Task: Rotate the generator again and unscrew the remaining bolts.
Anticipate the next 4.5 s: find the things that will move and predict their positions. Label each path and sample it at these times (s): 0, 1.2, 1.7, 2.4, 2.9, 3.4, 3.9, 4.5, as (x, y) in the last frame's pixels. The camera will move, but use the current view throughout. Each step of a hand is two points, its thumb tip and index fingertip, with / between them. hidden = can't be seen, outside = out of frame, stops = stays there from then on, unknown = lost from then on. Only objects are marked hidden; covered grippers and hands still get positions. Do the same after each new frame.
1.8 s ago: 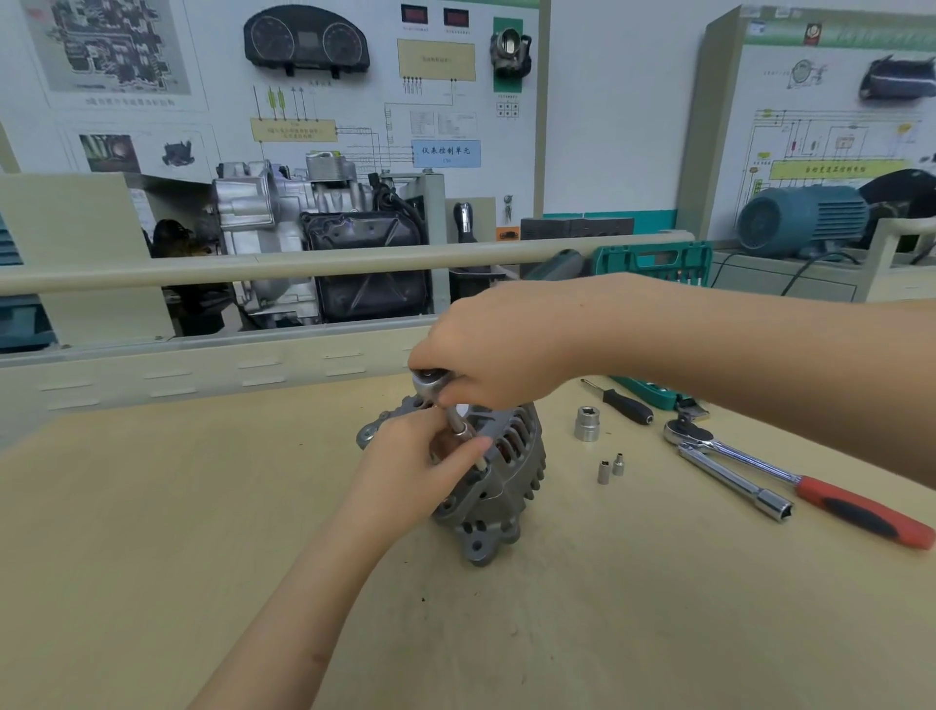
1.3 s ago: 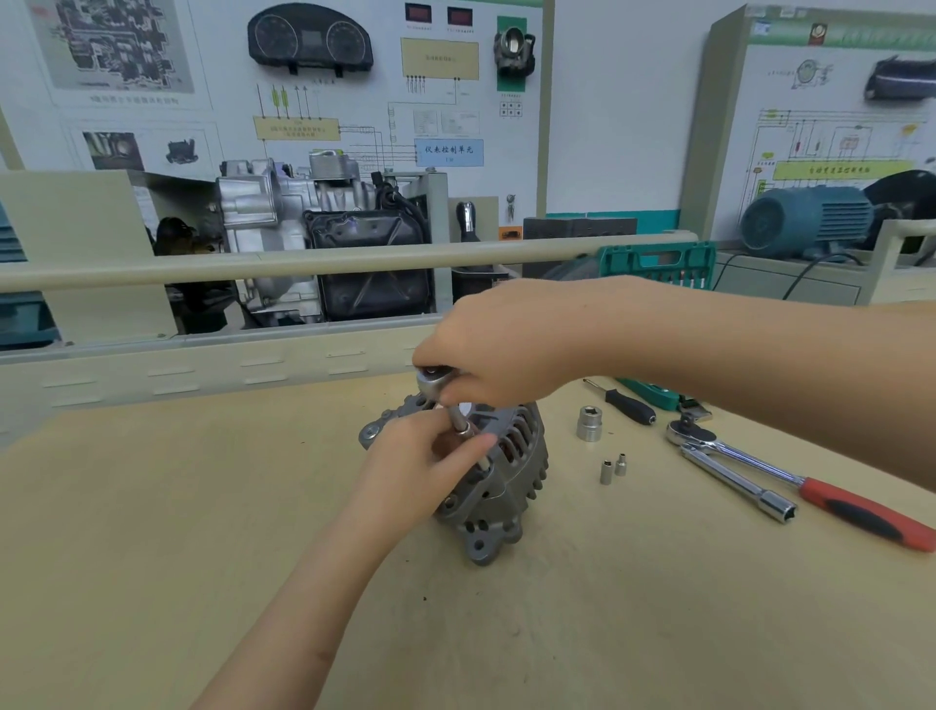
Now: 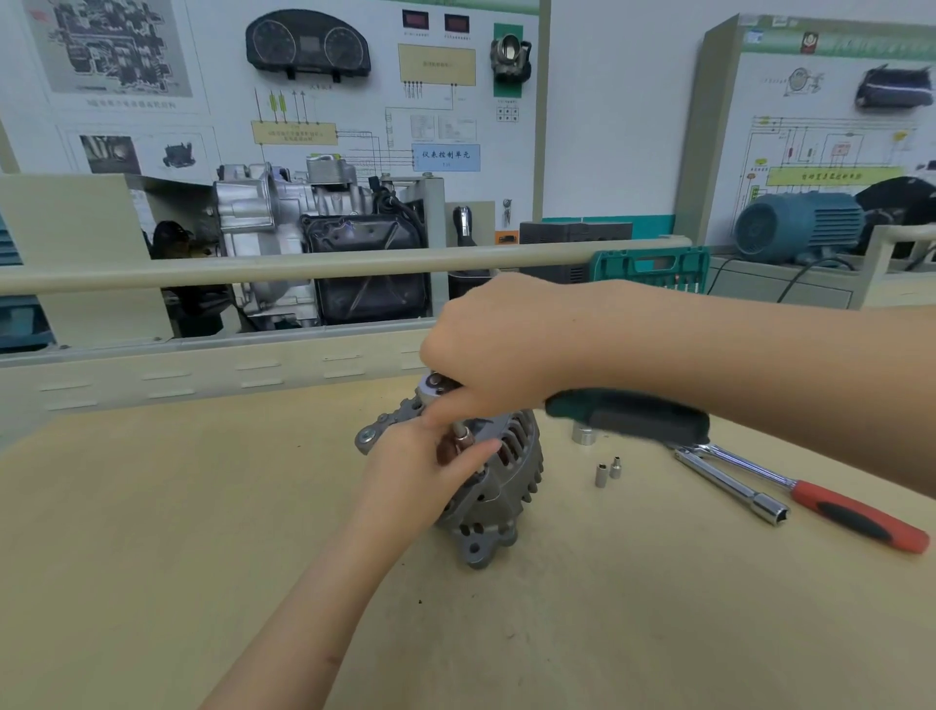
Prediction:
right hand: (431, 381)/(453, 373) (435, 373)/(441, 367) (432, 378)/(437, 370) (419, 392)/(472, 363) (419, 388)/(466, 359) (427, 381)/(469, 357) (424, 387)/(451, 359) (422, 387)/(443, 359)

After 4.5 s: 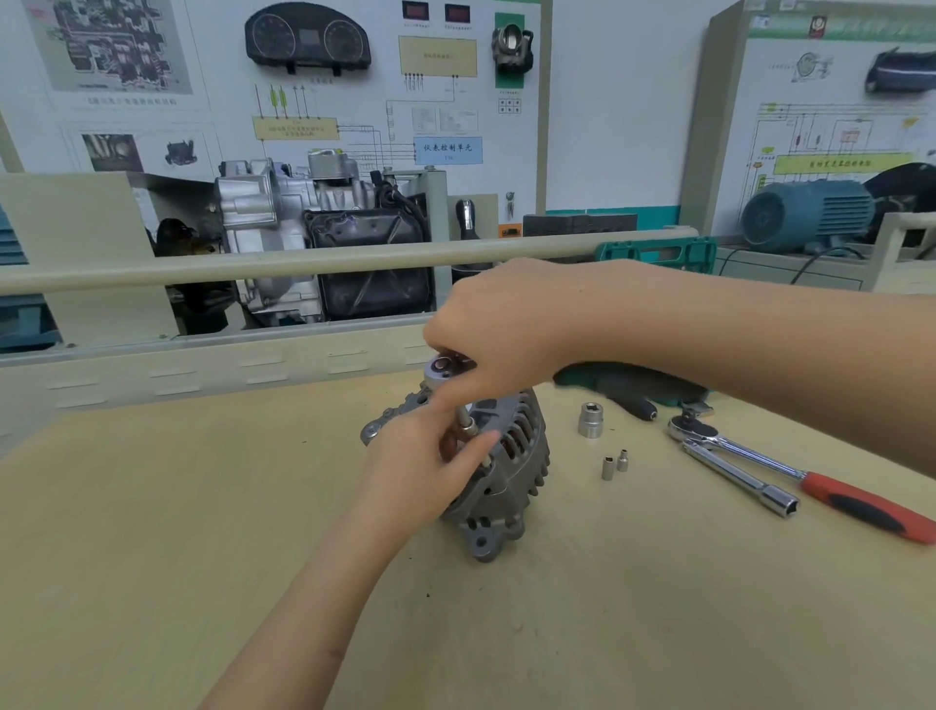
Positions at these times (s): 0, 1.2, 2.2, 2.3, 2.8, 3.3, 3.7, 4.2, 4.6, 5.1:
green-handled ratchet wrench with socket: (445, 369) (441, 373) (439, 379) (436, 376) (444, 363) (443, 368) (457, 363) (456, 371) (473, 366) (450, 321)
left hand: (495, 427)/(462, 451) (495, 430)/(475, 448) (502, 436)/(468, 457) (499, 435)/(481, 446) (499, 434)/(477, 453) (501, 431)/(475, 456) (513, 439)/(470, 457) (495, 444)/(463, 462) (492, 452)/(464, 468) (477, 430)/(471, 432)
right hand: (426, 381)/(447, 353) (430, 368)/(446, 354) (434, 369)/(447, 361) (433, 363)/(440, 358) (440, 371)/(467, 368) (436, 380)/(461, 372) (438, 375)/(479, 358) (436, 384)/(477, 360) (449, 377)/(489, 357) (426, 330)/(477, 312)

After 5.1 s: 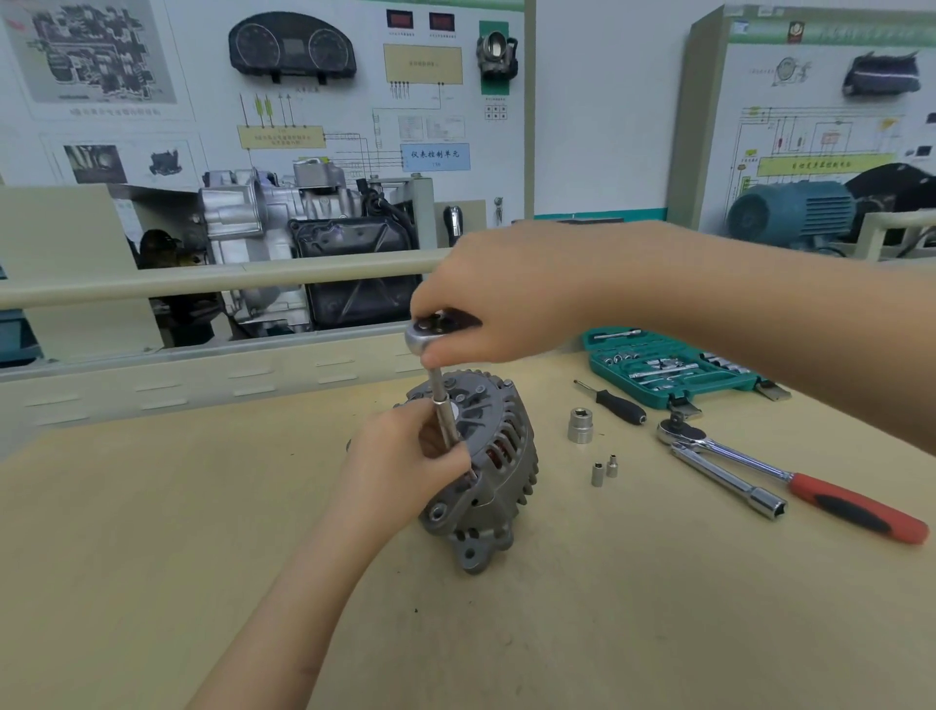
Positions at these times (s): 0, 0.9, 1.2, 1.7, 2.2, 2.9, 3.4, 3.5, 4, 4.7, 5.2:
gray metal generator: (477, 467) (477, 467) (477, 467) (477, 467) (477, 467) (461, 451) (471, 443) (479, 442) (529, 423) (535, 430) (535, 430)
green-handled ratchet wrench with socket: (430, 334) (626, 442) (620, 452) (616, 458) (614, 462) (615, 459) (632, 452) (639, 450) (653, 437) stops
long dark bolt: hidden (362, 416) (296, 532) (300, 573) stops
left hand: (462, 441)/(457, 444) (356, 377)/(360, 382) (312, 497)/(311, 502) (317, 522)/(304, 542) (298, 479)/(278, 520) (562, 423)/(509, 359) (523, 434)/(519, 388) (535, 436)/(534, 394) (602, 446)/(603, 419) (533, 503)/(548, 455) (575, 498)/(571, 449)
right hand: (406, 344)/(457, 324) (621, 425)/(595, 439) (614, 435)/(591, 451) (611, 440)/(585, 457) (610, 445)/(584, 461) (632, 431)/(585, 455) (662, 436)/(603, 449) (665, 432)/(608, 444) (673, 415)/(621, 431) (669, 416)/(619, 433) (657, 401)/(617, 425)

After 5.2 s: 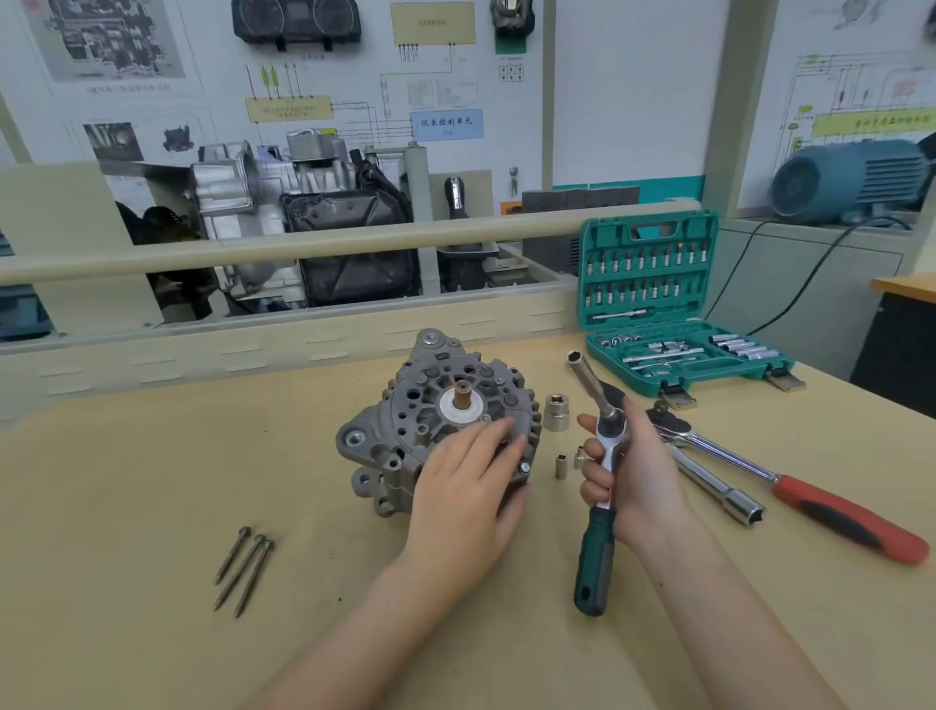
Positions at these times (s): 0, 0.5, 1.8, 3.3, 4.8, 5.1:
gray metal generator: (442, 425) (436, 428) (418, 430) (432, 430) (418, 433) (404, 431)
green-handled ratchet wrench with socket: (611, 427) (625, 437) (534, 372) (546, 408) (525, 416) (506, 417)
left hand: (520, 493)/(517, 441) (530, 480)/(504, 444) (502, 473)/(485, 436) (538, 452)/(527, 445) (523, 465)/(507, 439) (507, 448)/(495, 438)
right hand: (620, 392)/(575, 417) (627, 397)/(594, 427) (489, 370)/(532, 374) (485, 413)/(552, 422) (470, 433)/(523, 410) (447, 432)/(503, 415)

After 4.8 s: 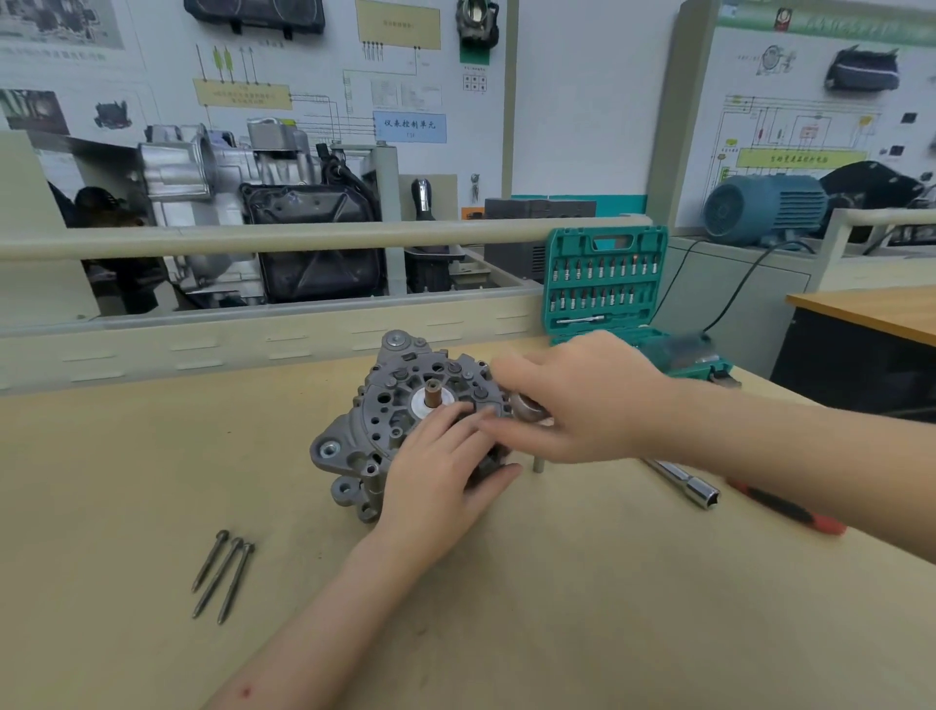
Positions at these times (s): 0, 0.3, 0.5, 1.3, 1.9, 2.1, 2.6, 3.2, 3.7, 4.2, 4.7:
gray metal generator: (412, 426) (399, 424) (398, 426) (397, 424) (399, 426) (397, 425) stops
green-handled ratchet wrench with socket: (528, 405) (511, 407) (514, 388) (581, 559) (527, 378) (513, 383) (492, 378) (491, 379) (494, 369) (492, 368) (483, 366)
left hand: (514, 455)/(495, 432) (499, 440)/(484, 431) (497, 444)/(484, 442) (490, 455)/(482, 449) (500, 458)/(478, 441) (497, 456)/(479, 436) (495, 438)/(472, 445) (500, 438)/(479, 445) (499, 435)/(481, 442) (499, 436)/(484, 442) (501, 433)/(489, 430)
right hand: (474, 422)/(527, 400) (456, 421)/(506, 405) (471, 411)/(488, 369) (535, 626)/(509, 516) (488, 397)/(507, 381) (484, 397)/(501, 381) (490, 405)/(473, 372) (479, 403)/(480, 368) (483, 395)/(490, 370) (474, 389)/(453, 356) (476, 375)/(481, 365)

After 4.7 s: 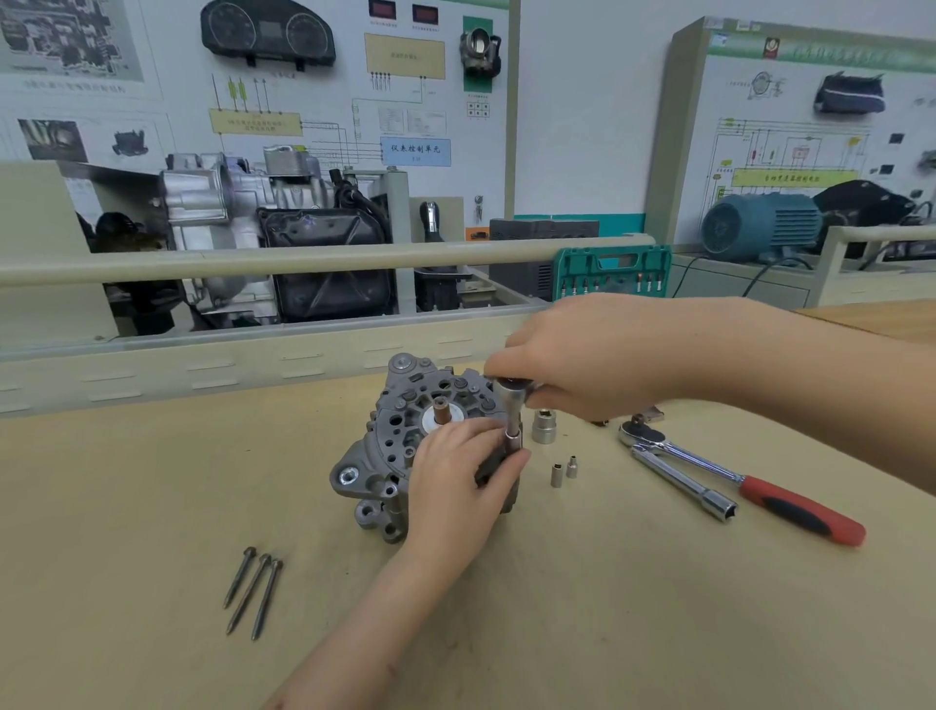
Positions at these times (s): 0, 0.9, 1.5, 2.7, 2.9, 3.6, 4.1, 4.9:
left hand: (527, 448)/(513, 445) (530, 444)/(512, 451) (529, 444)/(507, 464) (526, 444)/(510, 454) (524, 444)/(511, 456) (527, 444)/(510, 454) (530, 440)/(513, 450) (529, 444)/(515, 443)
right hand: (506, 392)/(509, 382) (482, 420)/(524, 382) (485, 409)/(526, 377) (497, 398)/(524, 377) (495, 404)/(515, 375) (491, 407)/(542, 372) (493, 397)/(542, 366) (503, 397)/(517, 383)

